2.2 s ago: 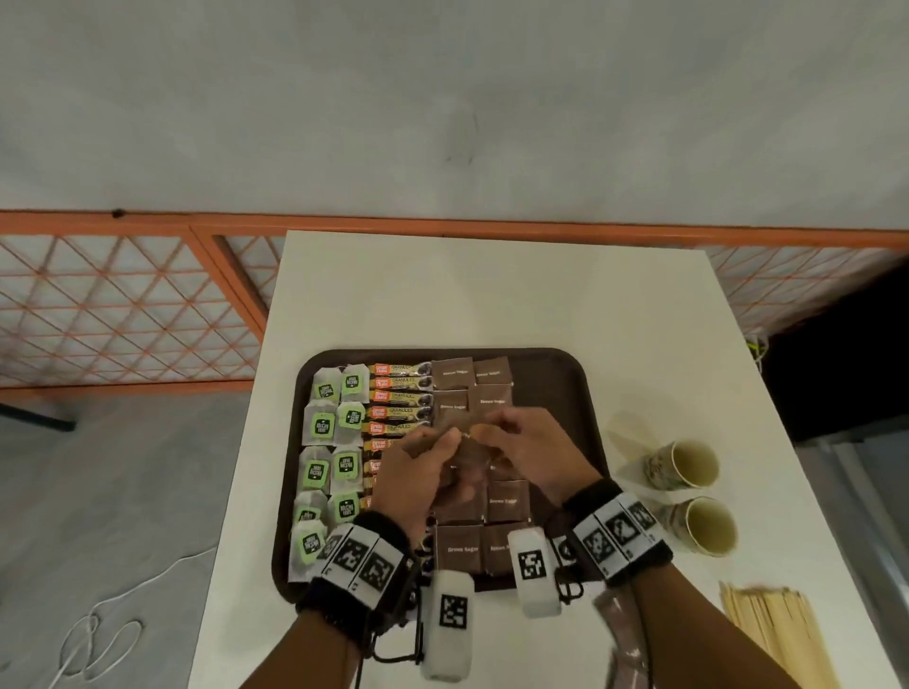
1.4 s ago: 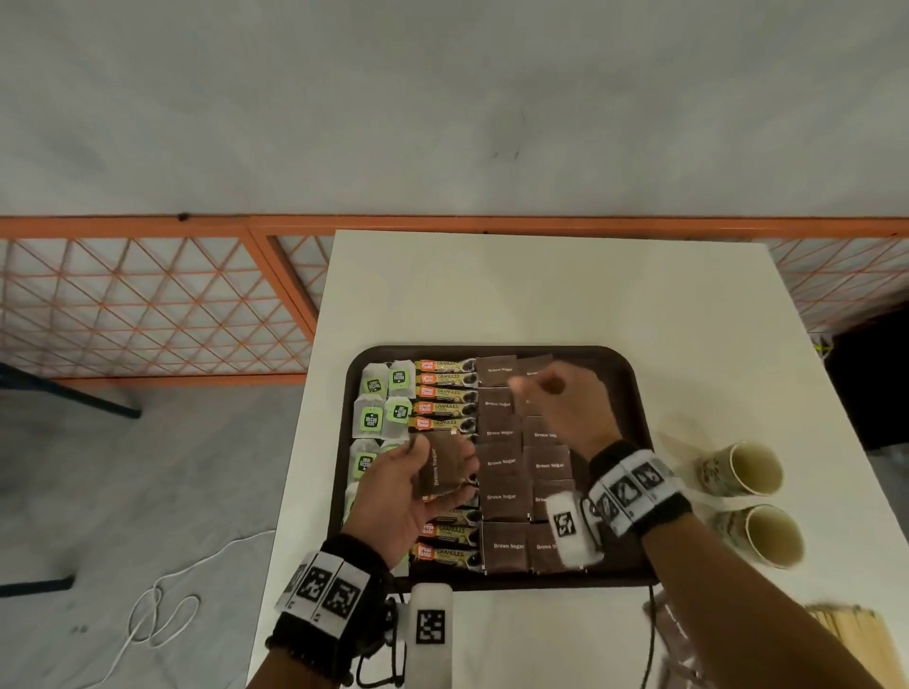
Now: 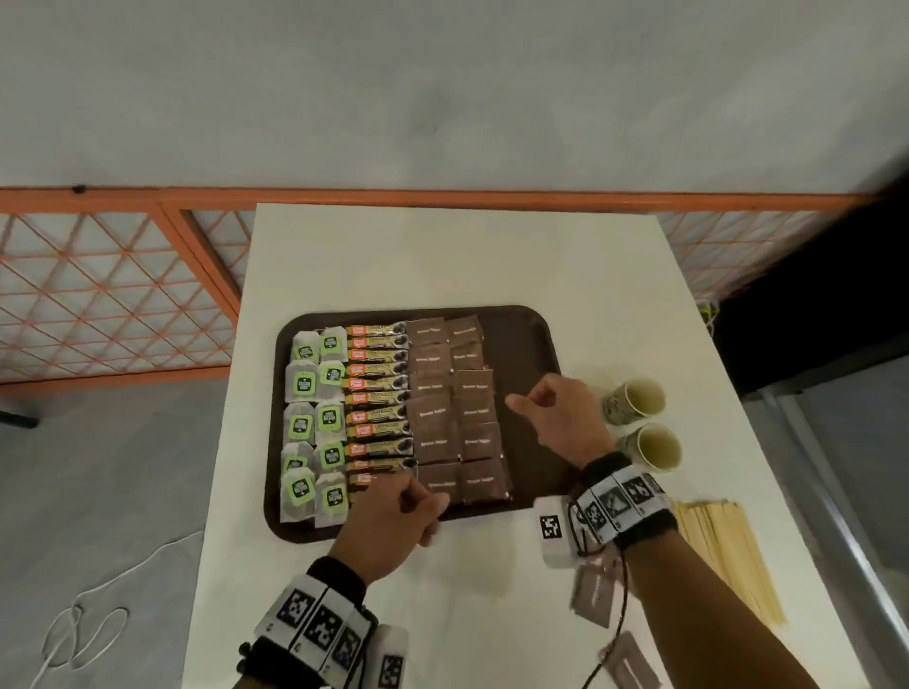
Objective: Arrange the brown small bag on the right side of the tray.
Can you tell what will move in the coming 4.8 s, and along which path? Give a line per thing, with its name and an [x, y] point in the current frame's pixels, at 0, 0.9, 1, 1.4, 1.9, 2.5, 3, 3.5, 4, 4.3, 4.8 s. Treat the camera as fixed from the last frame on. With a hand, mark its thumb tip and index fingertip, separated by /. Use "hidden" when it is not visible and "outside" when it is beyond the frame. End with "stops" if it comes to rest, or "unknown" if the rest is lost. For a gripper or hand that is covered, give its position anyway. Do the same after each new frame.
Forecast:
stack of brown sugar packets: hidden [638, 646] [643, 604] [627, 590] [648, 627] [533, 577] [453, 456] [396, 431] [404, 420] [424, 437] [379, 452]
brown sugar packet: [594, 594] [594, 594] [594, 594] [606, 591] [620, 587] hidden hidden hidden hidden hidden hidden
left hand: [445, 495]/[430, 513] [608, 599]/[578, 577] [604, 603]/[587, 590] [608, 543]/[609, 536] [598, 595]/[593, 547] [534, 534]/[560, 547] [450, 437]/[452, 430] [395, 412]/[408, 408] [392, 397]/[411, 398] [428, 421]/[440, 417] [377, 436]/[390, 428]
right hand: [512, 400]/[534, 414] [640, 648]/[646, 650] [654, 618]/[662, 613] [623, 601]/[642, 587] [643, 634]/[659, 624] [537, 580]/[542, 556] [473, 445]/[476, 438] [486, 349]/[491, 349] [468, 367]/[484, 370] [441, 432]/[454, 438] [454, 390]/[455, 396]

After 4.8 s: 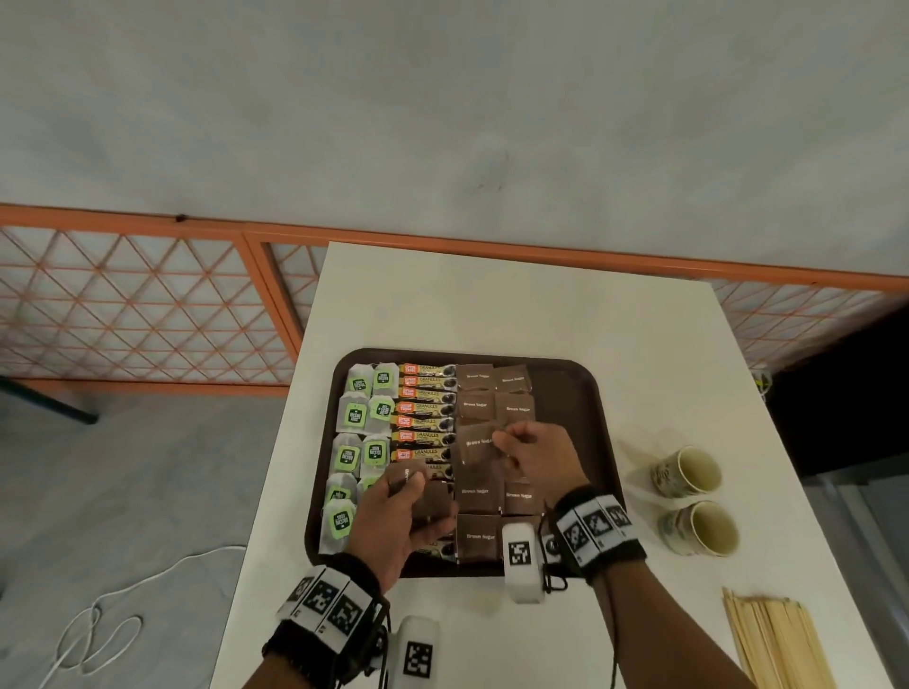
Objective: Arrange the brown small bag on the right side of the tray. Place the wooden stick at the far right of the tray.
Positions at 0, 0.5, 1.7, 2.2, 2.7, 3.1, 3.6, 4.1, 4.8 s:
bundle of wooden stir sticks: [778, 645] [778, 645] [778, 645] [778, 645] [778, 645] [778, 645] [778, 645] [778, 645] [749, 636]
stack of brown sugar packets: [420, 493] [408, 499] [444, 528] [448, 491] [474, 504] hidden hidden hidden hidden
left hand: [420, 476]/[433, 469] [406, 505]/[424, 471] [432, 494]/[442, 492] [427, 473]/[438, 468] [468, 520]/[463, 519] [441, 490]/[439, 497] [420, 522]/[413, 533] [631, 657]/[631, 667] [772, 630]/[753, 667]
right hand: [498, 438]/[498, 444] [485, 422]/[499, 438] [523, 436]/[531, 436] [453, 505]/[462, 513] [478, 503]/[469, 503] [481, 492]/[482, 498] [476, 457]/[493, 462] outside [756, 651]/[801, 663]

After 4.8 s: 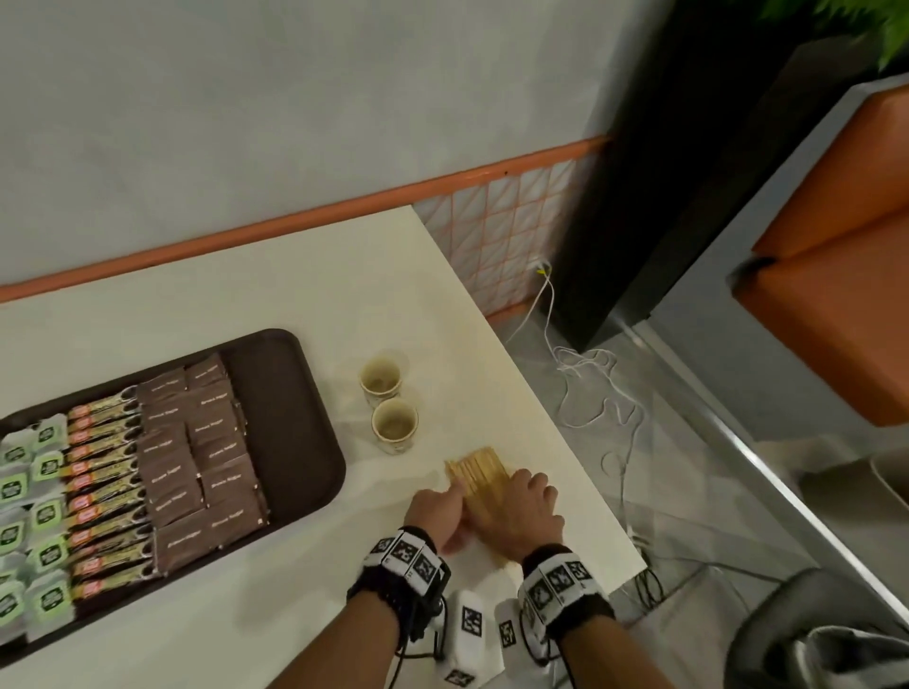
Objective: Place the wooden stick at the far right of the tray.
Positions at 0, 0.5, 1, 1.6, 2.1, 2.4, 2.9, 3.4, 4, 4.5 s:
bundle of wooden stir sticks: [483, 487] [469, 477] [454, 481] [470, 478] [473, 464] [480, 489] [424, 480] [394, 477] [345, 520] [334, 533]
left hand: [466, 476]/[470, 512] [451, 496]/[454, 506] [451, 493]/[458, 506] [429, 504]/[437, 520] [433, 438]/[438, 433] [457, 460]/[455, 440] [454, 462]/[426, 439] [247, 438]/[345, 437] [279, 491]/[358, 469] [268, 511]/[346, 504]
right hand: [459, 500]/[513, 487] [476, 509]/[480, 493] [470, 503]/[474, 493] [461, 506]/[465, 507] [445, 468]/[457, 480] [450, 491]/[455, 499] [434, 502]/[429, 496] [351, 510]/[355, 519] [240, 572]/[277, 553] [247, 564]/[268, 577]

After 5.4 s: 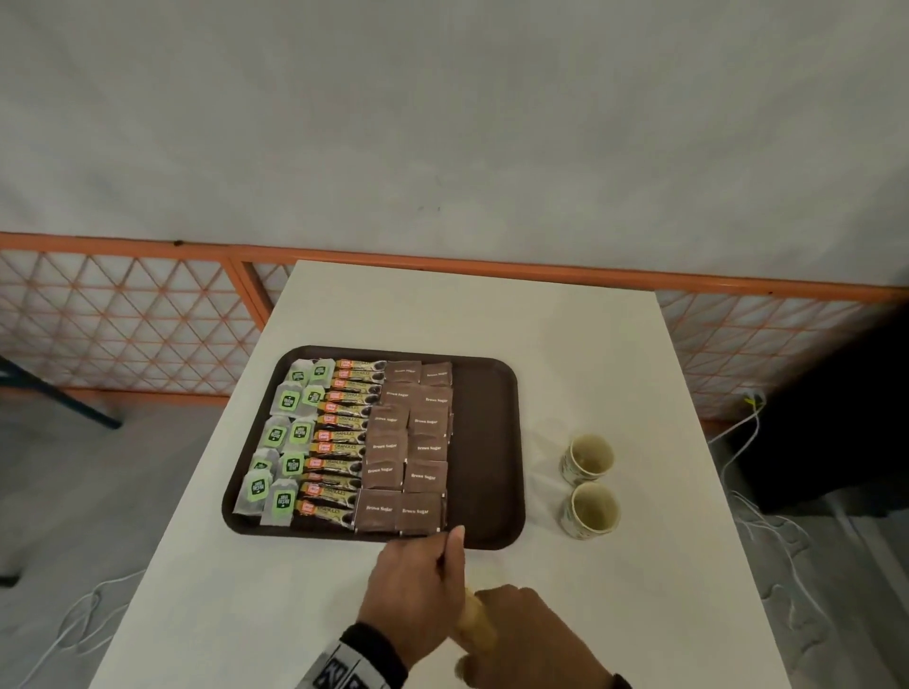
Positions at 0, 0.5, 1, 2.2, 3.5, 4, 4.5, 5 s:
bundle of wooden stir sticks: [472, 621] [438, 559] [425, 515] [490, 428] [495, 448] [491, 451] [491, 451] [483, 443]
left hand: [469, 524]/[470, 556] [434, 472]/[428, 506] [406, 443]/[390, 468] [392, 481]/[394, 486] [368, 502]/[365, 499] [376, 505]/[368, 503] [373, 516]/[369, 514] [384, 521]/[382, 515]
right hand: [461, 641]/[464, 619] [401, 562]/[409, 558] [417, 447]/[397, 494] [469, 449]/[500, 450] [484, 395]/[465, 379] [471, 406]/[452, 381] [483, 408]/[468, 389] [460, 457]/[474, 426]

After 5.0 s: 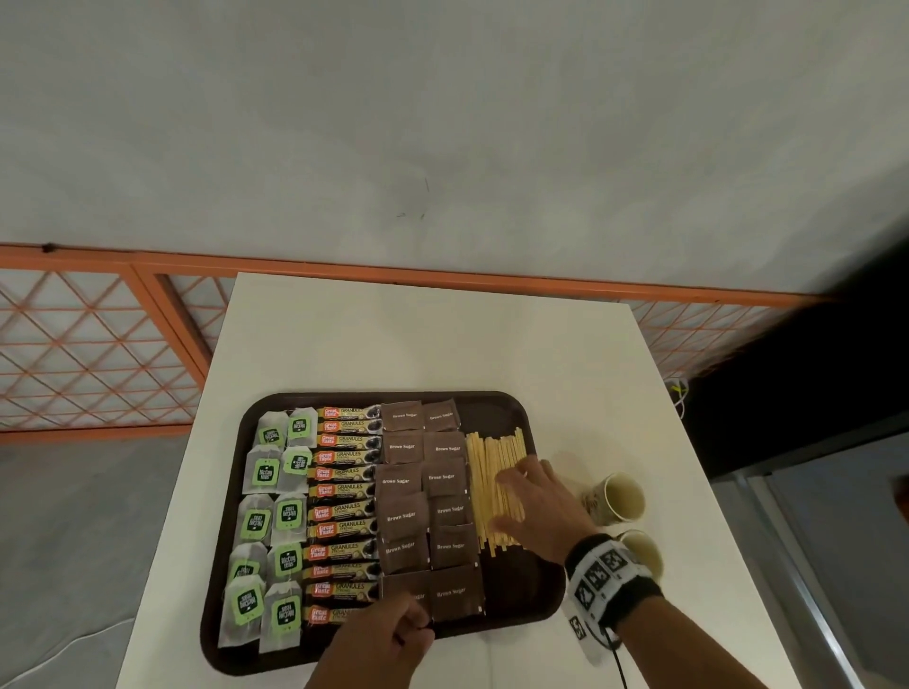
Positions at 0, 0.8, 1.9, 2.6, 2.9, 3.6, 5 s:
dark brown serving tray: [381, 520] [381, 520] [360, 403] [363, 407] [352, 409] stops
bundle of wooden stir sticks: [497, 487] [458, 396] stops
paper cup: [615, 500] [615, 500] [615, 500] [615, 500] [615, 500] [627, 503] [531, 412]
paper cup: [639, 554] [639, 554] [639, 554] [639, 554] [639, 554] [681, 605] [507, 354]
left hand: [435, 628]/[430, 619] [241, 570]/[239, 584] [185, 465]/[187, 459] [195, 479]/[198, 473] [177, 458]/[170, 467] [646, 536]/[609, 475] [545, 426]/[516, 396]
right hand: [490, 517]/[495, 476] [561, 547]/[564, 535] [494, 461]/[494, 443] [506, 464]/[504, 448] [518, 461]/[524, 454] [652, 622]/[681, 590] [503, 379]/[504, 339]

